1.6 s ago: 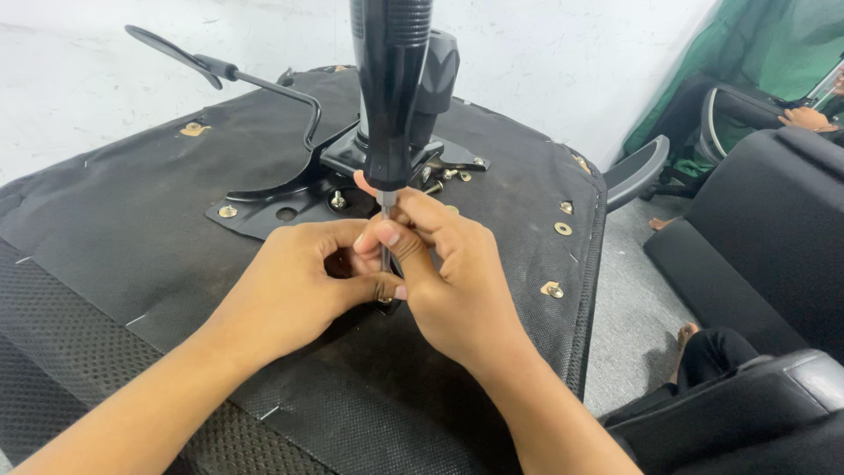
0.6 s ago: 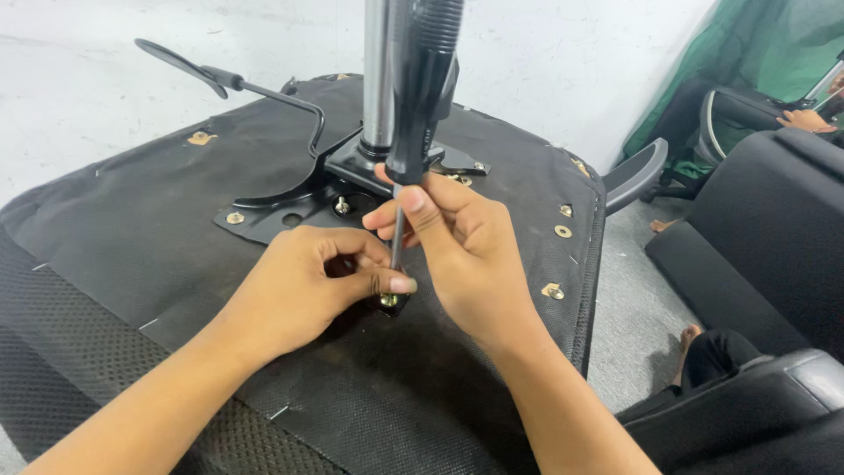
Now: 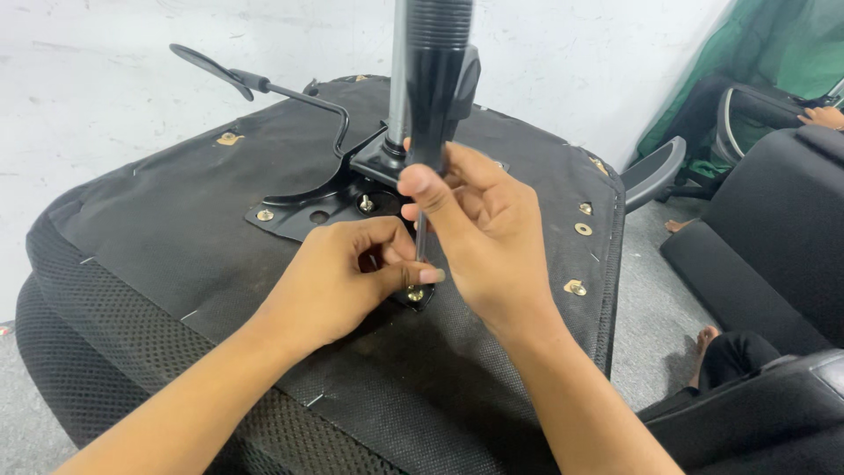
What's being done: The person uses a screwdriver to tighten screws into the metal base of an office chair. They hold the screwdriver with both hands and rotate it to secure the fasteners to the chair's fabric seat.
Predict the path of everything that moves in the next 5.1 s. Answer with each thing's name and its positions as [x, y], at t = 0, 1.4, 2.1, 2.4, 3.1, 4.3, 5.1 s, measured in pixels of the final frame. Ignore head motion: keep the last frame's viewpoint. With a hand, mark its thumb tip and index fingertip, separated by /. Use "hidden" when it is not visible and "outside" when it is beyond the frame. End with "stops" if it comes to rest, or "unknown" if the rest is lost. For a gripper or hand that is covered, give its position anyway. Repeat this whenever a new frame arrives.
black-handled screwdriver: [429, 125] [507, 131] [505, 129] [507, 129] [496, 128] [472, 133] [461, 135]
left hand: [433, 271]/[412, 276] [420, 305]/[406, 288] [419, 301]/[400, 291] [418, 299]/[398, 291] [418, 303]/[398, 288] [427, 275]/[424, 261] [438, 278]/[412, 272]
right hand: [412, 171]/[405, 149] [501, 167]/[474, 158] [498, 169]/[471, 154] [498, 171]/[468, 156] [506, 179]/[452, 164] [438, 196]/[432, 150] [431, 219]/[423, 210]

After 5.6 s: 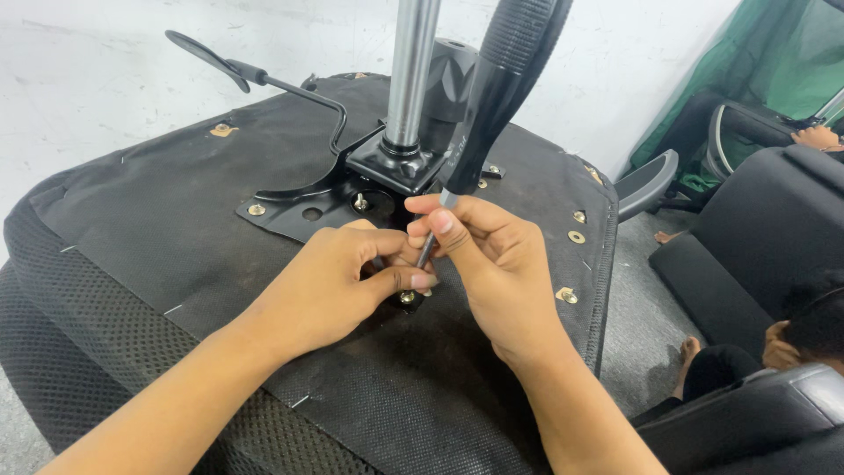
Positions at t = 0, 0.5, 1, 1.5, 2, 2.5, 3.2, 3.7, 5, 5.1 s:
black-handled screwdriver: [477, 139] [462, 139] [456, 137] [447, 144] [468, 137] [455, 141] [491, 138] [481, 142] [453, 144] [453, 144]
left hand: [421, 283]/[420, 274] [432, 285]/[403, 274] [422, 284]/[427, 274] [437, 284]/[435, 219] [425, 279]/[437, 266] [424, 281]/[420, 240] [416, 282]/[418, 283] [421, 291]/[433, 251] [429, 287]/[395, 280] [431, 288]/[393, 283]
right hand: [440, 212]/[414, 206] [419, 234]/[418, 207] [423, 225]/[411, 219] [414, 241]/[414, 233] [430, 224]/[416, 212] [412, 234]/[400, 226] [429, 222]/[413, 227] [396, 237]/[390, 222] [410, 241]/[410, 231] [416, 241]/[421, 221]

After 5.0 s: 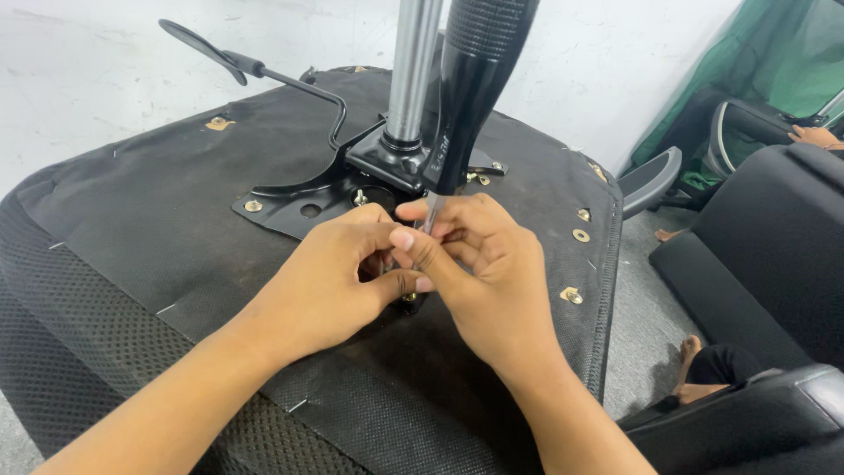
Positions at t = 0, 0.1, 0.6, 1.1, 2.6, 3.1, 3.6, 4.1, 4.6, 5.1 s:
black-handled screwdriver: [455, 137] [456, 137] [446, 138] [446, 135] [434, 135] [385, 129] [422, 123] stops
brass-colored screw: [409, 296] [410, 296] [410, 297] [409, 298] [410, 298] [400, 280] [409, 286] stops
left hand: [429, 284]/[395, 277] [432, 285]/[393, 280] [423, 289]/[400, 280] [423, 283]/[389, 280] [429, 289]/[392, 285] [425, 309]/[397, 283] [430, 305]/[417, 294] [433, 304]/[404, 283] [434, 305]/[407, 276] [433, 293]/[398, 294]
right hand: [410, 237]/[411, 227] [417, 237]/[422, 217] [422, 229]/[410, 210] [403, 239]/[405, 212] [402, 231]/[405, 205] [445, 221]/[420, 217] [463, 214]/[443, 211] [463, 212]/[444, 209] [464, 212]/[445, 209] [471, 211]/[449, 207]

